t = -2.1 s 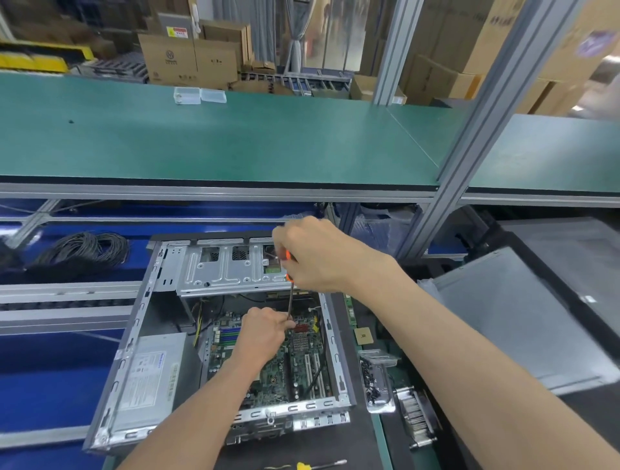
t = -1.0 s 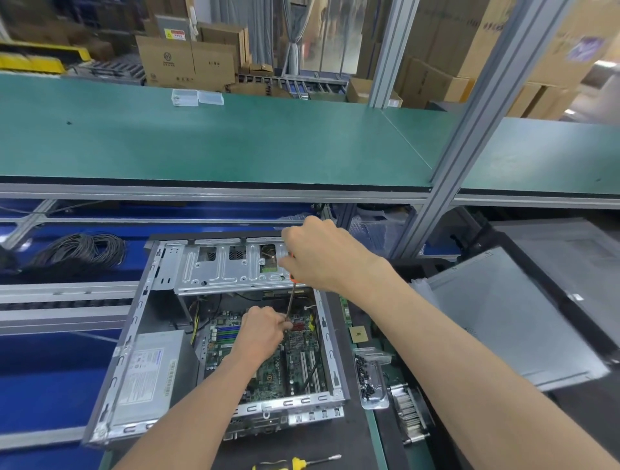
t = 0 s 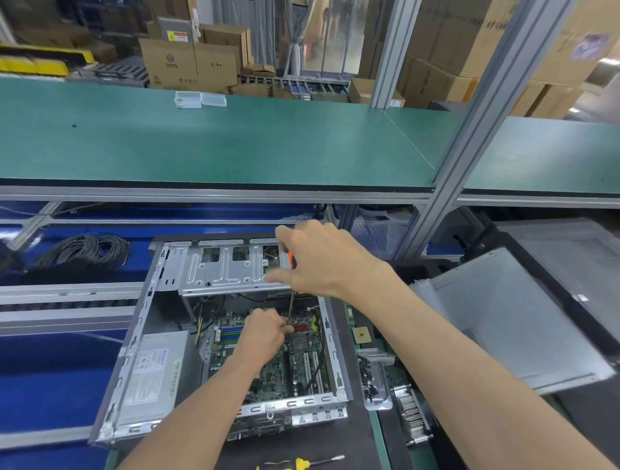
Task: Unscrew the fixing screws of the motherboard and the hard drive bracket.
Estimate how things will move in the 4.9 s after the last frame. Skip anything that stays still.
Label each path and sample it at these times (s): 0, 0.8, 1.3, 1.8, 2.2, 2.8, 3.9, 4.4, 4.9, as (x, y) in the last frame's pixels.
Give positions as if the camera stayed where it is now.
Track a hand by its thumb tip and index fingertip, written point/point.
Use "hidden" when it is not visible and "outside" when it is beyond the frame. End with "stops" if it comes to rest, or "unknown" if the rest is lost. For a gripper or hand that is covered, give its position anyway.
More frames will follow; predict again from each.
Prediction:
long orange-handled screwdriver: (293, 289) (290, 294) (296, 284) (296, 286) (297, 274) (314, 282) stops
left hand: (286, 319)/(284, 321) (291, 323)/(284, 325) (262, 333)/(265, 331) (275, 341)/(288, 327) (289, 339)/(279, 325) (261, 320)/(258, 319) (319, 312)/(320, 308) stops
right hand: (273, 270)/(285, 247) (270, 268)/(282, 244) (276, 252)/(292, 241) (295, 258)/(295, 250) (297, 244)/(300, 234) (314, 247)/(320, 239) (320, 252)/(321, 242) (321, 251)/(322, 243) (310, 246)/(319, 239)

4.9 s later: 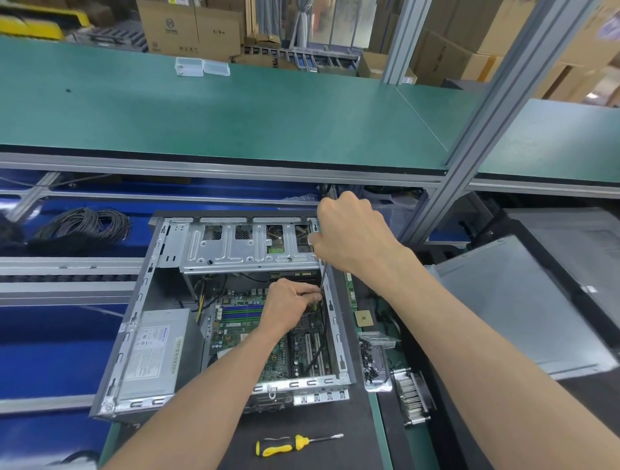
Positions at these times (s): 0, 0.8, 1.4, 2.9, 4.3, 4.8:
left hand: (320, 294)/(321, 288) (318, 298)/(319, 292) (317, 298)/(319, 293) (312, 297)/(319, 301) (313, 301)/(312, 300) (309, 308)/(305, 304)
right hand: (318, 227)/(328, 220) (332, 241)/(323, 242) (303, 238)/(319, 226) (331, 255)/(312, 246) (306, 241)/(328, 228) (314, 234)/(325, 227)

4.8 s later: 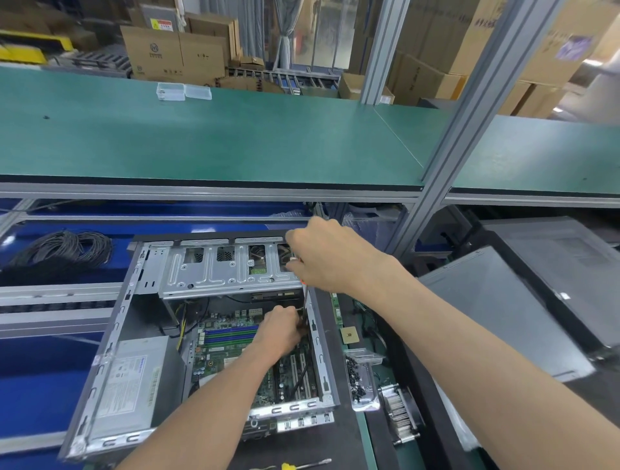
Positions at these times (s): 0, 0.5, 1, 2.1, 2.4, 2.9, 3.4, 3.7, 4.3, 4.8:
long orange-handled screwdriver: (304, 288) (304, 279) (307, 280) (304, 275) (303, 278) (305, 282) (306, 286) (305, 285) (301, 282) (305, 273)
left hand: (294, 328)/(290, 324) (291, 333)/(292, 322) (288, 331)/(294, 325) (291, 332)/(296, 330) (296, 330)/(298, 331) (296, 335)/(294, 337) (298, 341)/(301, 336) (297, 341)/(301, 337) (299, 335)/(294, 329) (295, 334)/(295, 329)
right hand: (291, 256)/(302, 248) (302, 263)/(296, 261) (309, 270)/(298, 252) (310, 263)/(298, 249) (304, 268)/(294, 254) (295, 268)/(294, 253) (294, 253)/(301, 245) (290, 260)/(302, 245) (304, 275)/(288, 263) (309, 261)/(295, 244)

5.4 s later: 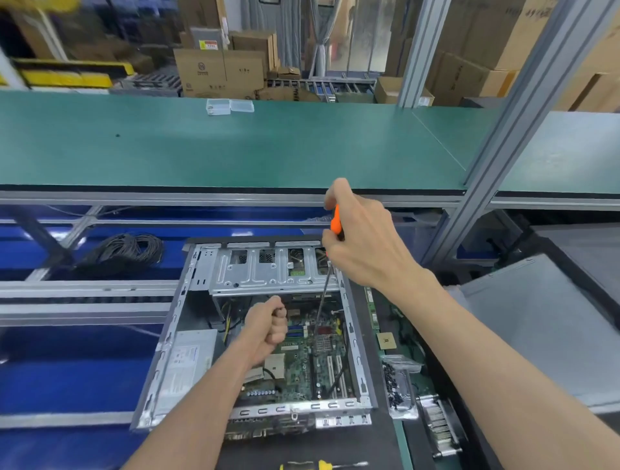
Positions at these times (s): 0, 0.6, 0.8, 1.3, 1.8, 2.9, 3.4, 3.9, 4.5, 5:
long orange-handled screwdriver: (332, 260) (312, 269) (307, 261) (312, 216) (381, 305) (399, 313) (400, 332) (386, 360) (371, 380) (288, 251)
open desktop computer case: (265, 334) (265, 334) (265, 334) (268, 337) (262, 337) (266, 335) (282, 326) (280, 312) (259, 326) (272, 334)
left hand: (282, 309)/(275, 313) (266, 293)/(257, 310) (215, 291)/(204, 281) (181, 302)/(181, 301) (245, 295)/(245, 306) (272, 277)/(271, 281) (292, 263)/(289, 275) (299, 264)/(288, 277) (297, 279)/(279, 295) (216, 289)/(221, 306)
right hand: (332, 225)/(332, 204) (312, 234)/(311, 210) (307, 225)/(309, 194) (279, 164)/(270, 107) (306, 284)/(301, 273) (317, 311)/(334, 292) (322, 319)/(336, 314) (315, 334)/(324, 330) (281, 347)/(295, 340) (222, 221)/(255, 212)

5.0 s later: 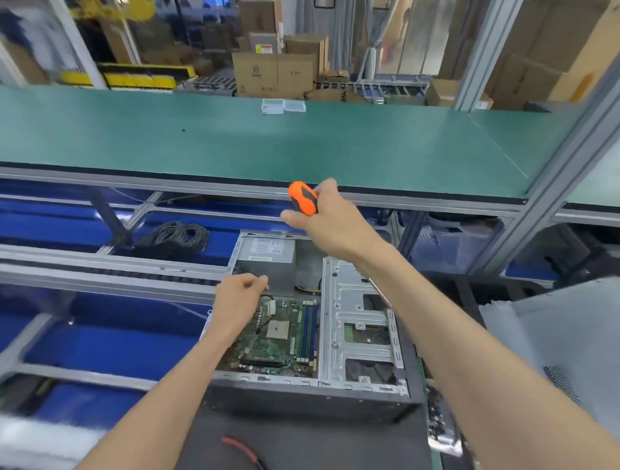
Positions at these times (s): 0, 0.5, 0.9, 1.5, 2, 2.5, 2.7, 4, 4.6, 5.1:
long orange-handled screwdriver: (339, 242) (276, 206) (256, 227) (249, 233) (247, 234) (245, 232) (244, 232) (237, 238) stops
left hand: (264, 274)/(267, 291) (237, 281)/(241, 278) (255, 252)/(255, 247) (252, 260)/(252, 260) (251, 260)/(250, 261) (251, 261)/(250, 260) (249, 260)/(249, 258) (249, 257)/(247, 266) stops
right hand: (282, 208)/(311, 202) (261, 162)/(291, 190) (240, 202)/(263, 205) (231, 216)/(250, 213) (227, 215)/(246, 208) (226, 214)/(242, 198) (226, 213)/(241, 198) (236, 218)/(225, 213) (219, 211)/(229, 205) (237, 220)/(229, 215)

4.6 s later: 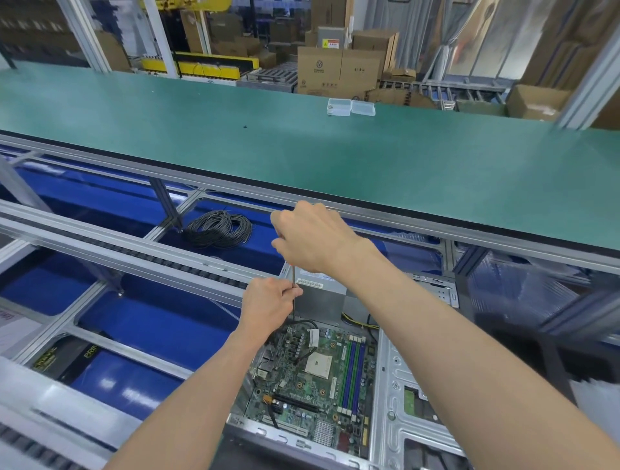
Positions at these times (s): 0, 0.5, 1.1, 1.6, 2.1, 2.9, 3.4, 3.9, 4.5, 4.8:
long orange-handled screwdriver: (294, 270) (293, 268) (300, 270) (300, 270) (298, 270) (298, 271) (301, 270) (301, 271) (304, 271) (309, 264)
right hand: (277, 235)/(290, 230) (296, 247)/(288, 241) (281, 236)/(306, 234) (287, 235)/(302, 235) (300, 244)/(297, 246) (299, 244)/(297, 242) (310, 250)/(300, 255) (308, 257)/(294, 259) (288, 242)/(301, 224) (295, 225)/(306, 211)

